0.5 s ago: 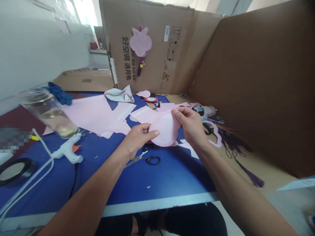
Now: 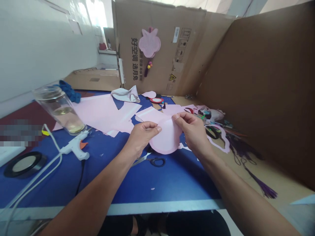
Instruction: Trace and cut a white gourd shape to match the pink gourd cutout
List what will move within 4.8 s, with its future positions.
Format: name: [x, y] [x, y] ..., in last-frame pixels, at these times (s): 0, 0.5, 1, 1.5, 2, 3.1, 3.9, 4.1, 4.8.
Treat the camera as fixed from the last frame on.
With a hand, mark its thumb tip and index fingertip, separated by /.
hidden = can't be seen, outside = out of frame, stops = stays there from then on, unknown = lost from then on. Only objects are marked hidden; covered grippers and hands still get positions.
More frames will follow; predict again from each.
layered pink and white gourd cutout: [165, 136] [163, 138] [163, 146] [163, 150] [162, 121] [158, 119] [160, 119] [160, 118] [157, 119]
left hand: [164, 129]/[160, 128] [161, 128]/[157, 131] [163, 135]/[158, 136] [165, 137]/[160, 139] [164, 126]/[161, 126] [161, 127]/[161, 131] [160, 120]/[159, 123] [162, 122]/[162, 123] [155, 117]/[153, 115]
right hand: [173, 116]/[174, 120] [171, 117]/[172, 121] [169, 125]/[168, 127] [168, 133]/[171, 137] [177, 114]/[177, 117] [173, 115]/[173, 119] [172, 116]/[172, 121] [171, 116]/[171, 121] [169, 117]/[169, 122]

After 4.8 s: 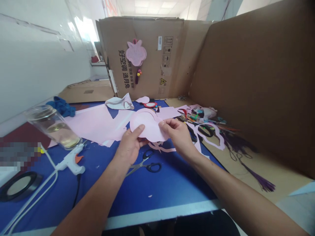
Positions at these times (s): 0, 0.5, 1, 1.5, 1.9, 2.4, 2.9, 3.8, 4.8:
layered pink and white gourd cutout: [148, 125] [149, 156] [147, 153] [148, 152] [149, 152] [148, 152] [134, 138] [133, 134] [141, 147]
black-handled scissors: [143, 165] [143, 165] [143, 165] [143, 165] [143, 165] [143, 165] [140, 167] [143, 169] [164, 127]
left hand: [145, 125]/[144, 122] [153, 143]/[151, 141] [150, 140]/[148, 141] [151, 140]/[148, 139] [152, 140]/[148, 140] [150, 138]/[147, 139] [133, 128]/[130, 127] [129, 126]/[128, 128] [141, 136]/[140, 138]
right hand: [159, 123]/[160, 127] [153, 143]/[158, 147] [154, 142]/[159, 144] [154, 139]/[160, 142] [155, 139]/[160, 142] [155, 135]/[158, 140] [154, 166]/[146, 165] [157, 168]/[155, 171] [165, 137]/[163, 131]

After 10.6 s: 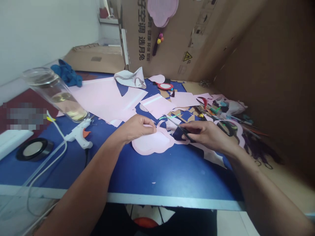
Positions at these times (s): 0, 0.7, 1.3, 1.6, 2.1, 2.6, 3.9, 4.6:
layered pink and white gourd cutout: [152, 141] [148, 115] [148, 113] [146, 110] [150, 114] [158, 131] [160, 140] [159, 137]
black-handled scissors: [180, 128] [164, 147] [158, 154] [161, 145] [177, 144] stops
left hand: [157, 132]/[155, 132] [144, 107]/[142, 109] [143, 104]/[139, 106] [138, 102]/[136, 103] [148, 108]/[145, 109] [159, 117]/[155, 116] [161, 124]/[157, 125] [160, 121]/[153, 123]
right hand: [185, 134]/[177, 128] [177, 152]/[165, 146] [167, 159]/[157, 152] [169, 148]/[160, 143] [162, 109]/[163, 105] [164, 116]/[168, 119] [160, 121]/[164, 122] [161, 117]/[163, 122]

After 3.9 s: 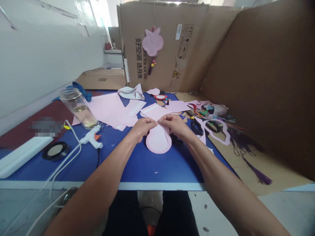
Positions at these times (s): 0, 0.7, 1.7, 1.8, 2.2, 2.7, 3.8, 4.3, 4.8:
layered pink and white gourd cutout: [159, 138] [158, 135] [156, 128] [154, 126] [152, 124] [151, 122] [150, 121] [151, 121] [172, 103]
left hand: [159, 125]/[155, 126] [157, 122]/[152, 125] [150, 116]/[147, 119] [147, 114]/[144, 118] [141, 111]/[139, 114] [140, 111]/[137, 115] [141, 110]/[139, 114] [142, 111]/[139, 115] [126, 108]/[125, 109]
right hand: [157, 122]/[161, 123] [158, 118]/[160, 123] [156, 119]/[159, 127] [156, 120]/[159, 126] [155, 122]/[158, 126] [156, 122]/[162, 126] [157, 122]/[162, 125] [156, 123]/[162, 126] [177, 107]/[183, 113]

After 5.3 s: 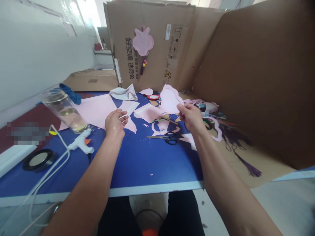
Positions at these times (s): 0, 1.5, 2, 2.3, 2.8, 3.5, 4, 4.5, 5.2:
layered pink and white gourd cutout: [171, 100] [179, 96] [175, 98] [170, 100] [153, 112] [148, 121] [146, 122] stops
left hand: [122, 111]/[121, 110] [106, 110]/[105, 109] [108, 110]/[107, 109] [115, 110]/[115, 110] [135, 112]/[135, 112] [137, 111]/[134, 114] [136, 111]/[132, 115] stops
right hand: [176, 104]/[181, 109] [183, 101]/[188, 106] [180, 103]/[185, 108] [175, 105]/[180, 110] [162, 113]/[167, 117] [153, 121]/[159, 124] [152, 122]/[158, 126] stops

